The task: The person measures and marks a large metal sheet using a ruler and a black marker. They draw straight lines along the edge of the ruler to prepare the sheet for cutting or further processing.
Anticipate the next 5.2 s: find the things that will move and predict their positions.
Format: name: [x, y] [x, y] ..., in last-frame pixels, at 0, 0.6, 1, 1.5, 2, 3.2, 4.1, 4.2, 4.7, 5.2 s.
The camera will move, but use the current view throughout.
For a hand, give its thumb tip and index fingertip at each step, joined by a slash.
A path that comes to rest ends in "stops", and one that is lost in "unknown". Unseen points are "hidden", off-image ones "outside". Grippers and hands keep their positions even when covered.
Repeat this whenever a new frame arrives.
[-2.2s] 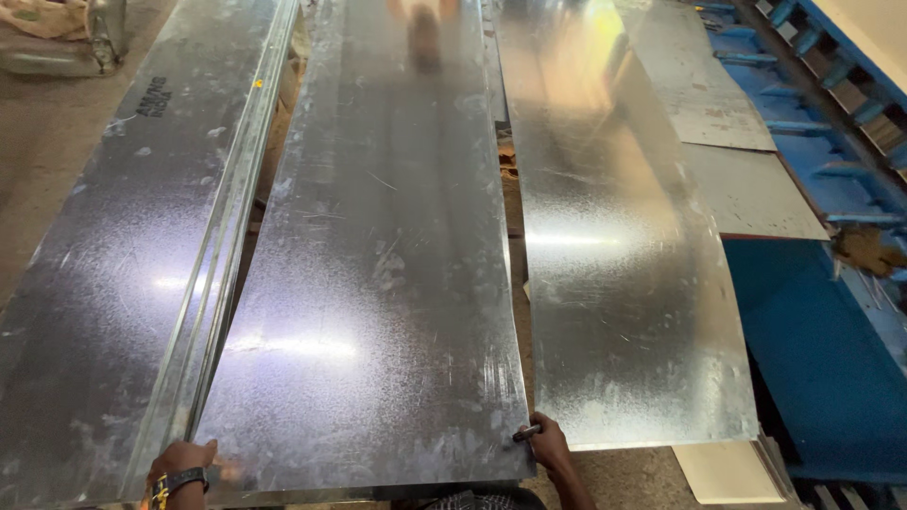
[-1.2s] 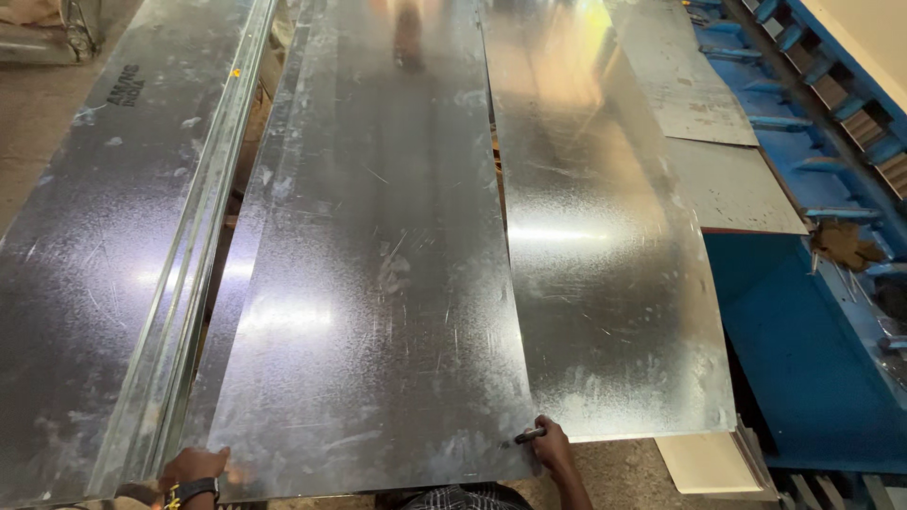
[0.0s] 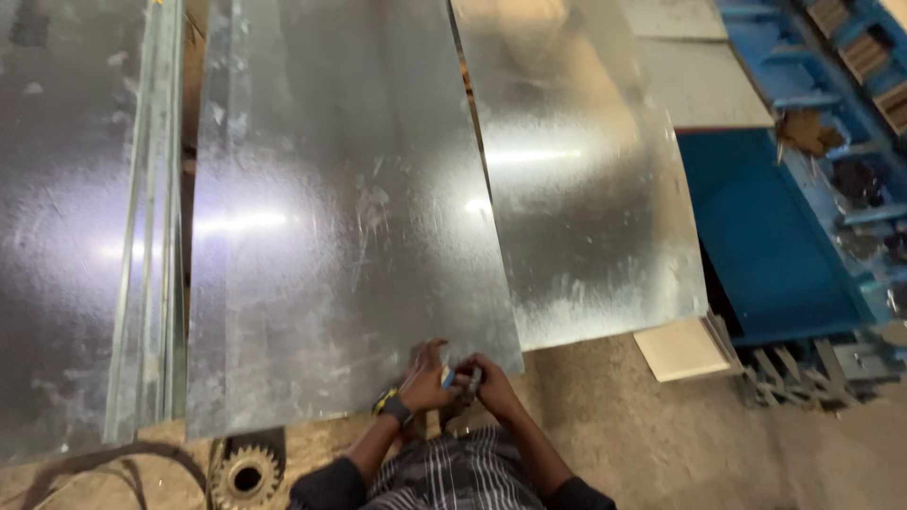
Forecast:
black marker: [475, 380] [554, 364] [530, 366] [561, 387] [486, 396] [488, 399] [479, 391] stops
small tape measure: [448, 377] [373, 398] [346, 402] [343, 385] stops
left hand: [465, 383]/[450, 324] [405, 387]/[393, 378] [370, 382]/[361, 381] [367, 378]/[358, 375] [363, 386]/[356, 383] stops
right hand: [451, 368]/[454, 360] [534, 340]/[541, 335] [523, 343]/[532, 346] [550, 356]/[543, 348] [456, 385]/[457, 375] [465, 385]/[464, 377] [448, 385]/[451, 377] stops

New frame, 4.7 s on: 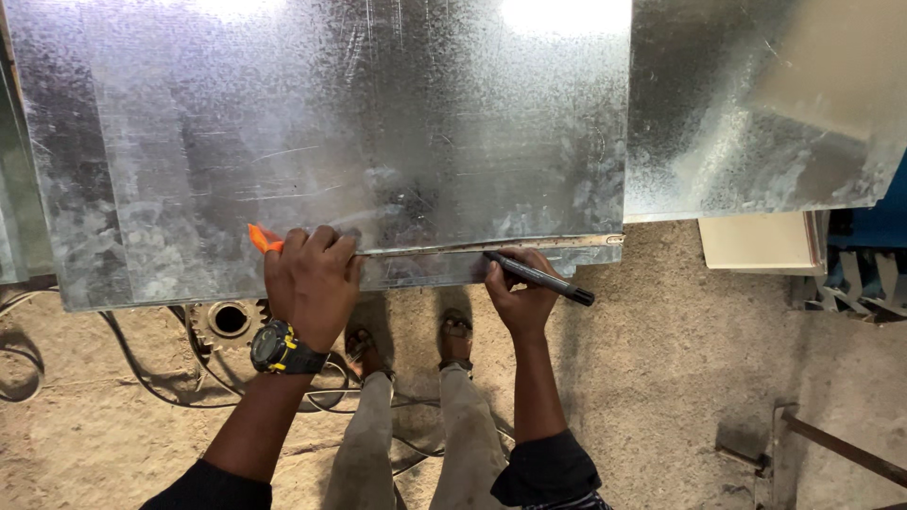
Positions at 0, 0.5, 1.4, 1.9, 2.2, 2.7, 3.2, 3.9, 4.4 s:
black marker: [541, 278] [541, 279] [543, 276] [549, 295] [545, 283] [545, 280] [546, 277] [548, 274] [560, 276]
right hand: [494, 261]/[499, 252] [495, 262]/[498, 253] [493, 265]/[497, 255] [512, 263]/[515, 248] [500, 265]/[507, 255] [500, 264]/[501, 252] [501, 265]/[504, 253] [502, 264]/[506, 254] [513, 265]/[517, 255]

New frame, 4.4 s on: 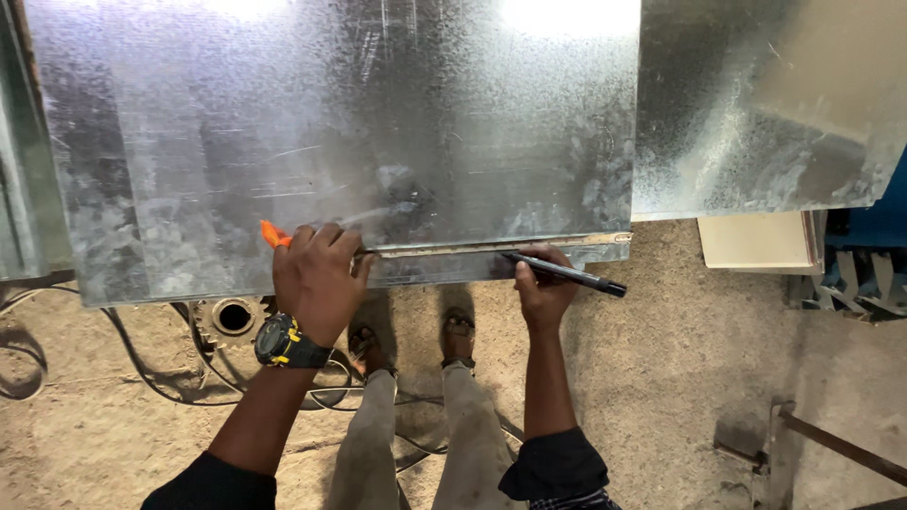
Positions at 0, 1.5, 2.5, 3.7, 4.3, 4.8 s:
black marker: [567, 273] [432, 300] [570, 317] [561, 289] [560, 290] [567, 287]
small tape measure: [346, 261] [168, 272] [153, 277] [104, 293] [93, 298] [94, 295]
left hand: [368, 260]/[355, 248] [204, 270]/[183, 257] [194, 271]/[173, 264] [162, 288]/[134, 289] stops
right hand: [521, 263]/[525, 253] [383, 283]/[390, 269] [523, 288]/[529, 284] [514, 267]/[521, 263] stops

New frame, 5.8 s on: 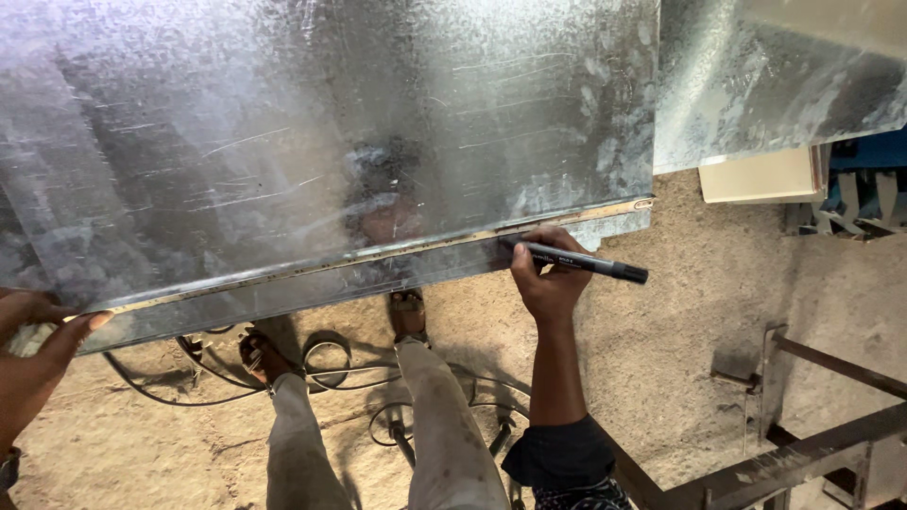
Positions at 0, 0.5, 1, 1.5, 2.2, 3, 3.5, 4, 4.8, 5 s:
black marker: [580, 261] [645, 240] [655, 231] [645, 216] [654, 217] [670, 228] [666, 223] [659, 222] [642, 241] [592, 271]
small tape measure: [31, 339] [30, 335] [34, 330] [20, 361] [20, 363] [1, 387] [10, 383] [14, 371] [24, 351] [15, 352]
left hand: [106, 314]/[76, 324] [99, 314]/[74, 302] [111, 299]/[88, 288] [121, 279]/[92, 275] [123, 291]/[82, 288] [122, 298]/[77, 298] [122, 293]/[79, 296] [125, 294]/[83, 296] [121, 289]/[78, 279] [119, 291]/[78, 282]
right hand: [521, 246]/[526, 243] [635, 198]/[658, 201] [640, 189]/[656, 191] [645, 170]/[655, 167] [647, 171]/[654, 167] [654, 173]/[657, 162] [651, 173]/[654, 162] [649, 171]/[651, 163] [638, 179]/[596, 160] [530, 231]/[535, 205]

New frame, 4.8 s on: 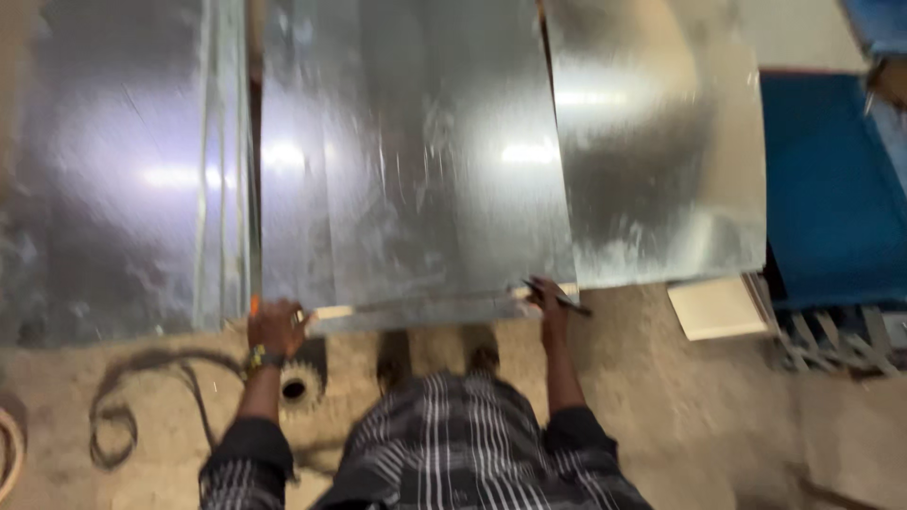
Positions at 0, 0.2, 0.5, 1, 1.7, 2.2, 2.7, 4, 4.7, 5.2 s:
black marker: [558, 296] [534, 307] [526, 315] [506, 270] [532, 257] [622, 316] [649, 258] [884, 202] outside outside
small tape measure: [295, 317] [294, 316] [292, 316] [293, 317] [298, 317] [395, 237] [413, 219] hidden hidden hidden
left hand: [324, 305]/[307, 300] [323, 305]/[308, 300] [326, 305]/[307, 303] [324, 306]/[309, 302] [337, 312]/[319, 293] [439, 249]/[412, 191] [577, 242]/[579, 233] [873, 191]/[881, 180] outside outside
right hand: [549, 266]/[534, 260] [503, 286]/[507, 278] [495, 298]/[501, 293] [482, 252]/[488, 246] [507, 242]/[511, 242] [623, 279]/[621, 274] [653, 232]/[655, 241] [870, 222]/[880, 199] outside/[896, 213] outside

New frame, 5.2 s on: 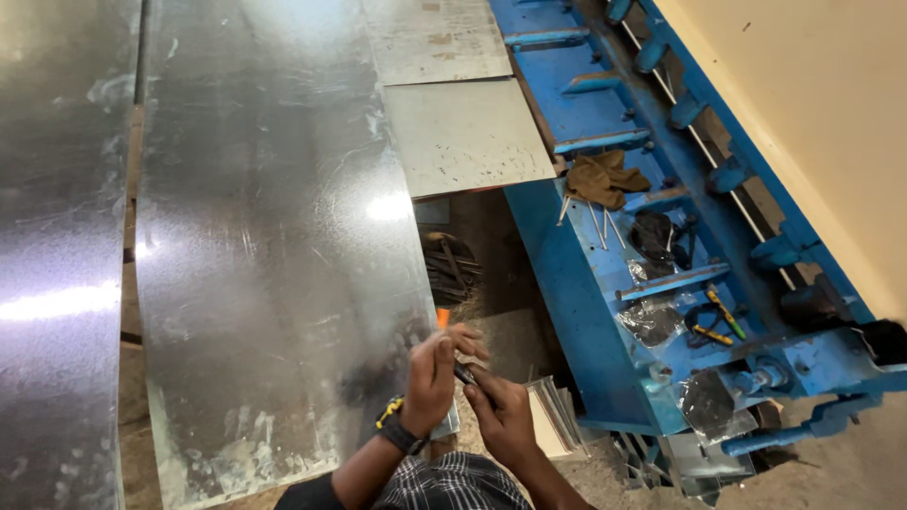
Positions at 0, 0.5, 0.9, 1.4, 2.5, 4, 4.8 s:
left hand: [452, 336]/[473, 342] [426, 366]/[404, 328] [395, 443]/[373, 408] [406, 487]/[399, 451] [264, 389]/[259, 366] [354, 376]/[340, 357] [407, 392]/[381, 377]
right hand: [469, 384]/[463, 366] [613, 311]/[629, 311] [675, 306]/[696, 303] [605, 316]/[623, 306] [407, 327]/[408, 318] [477, 75]/[481, 9] [489, 47]/outside

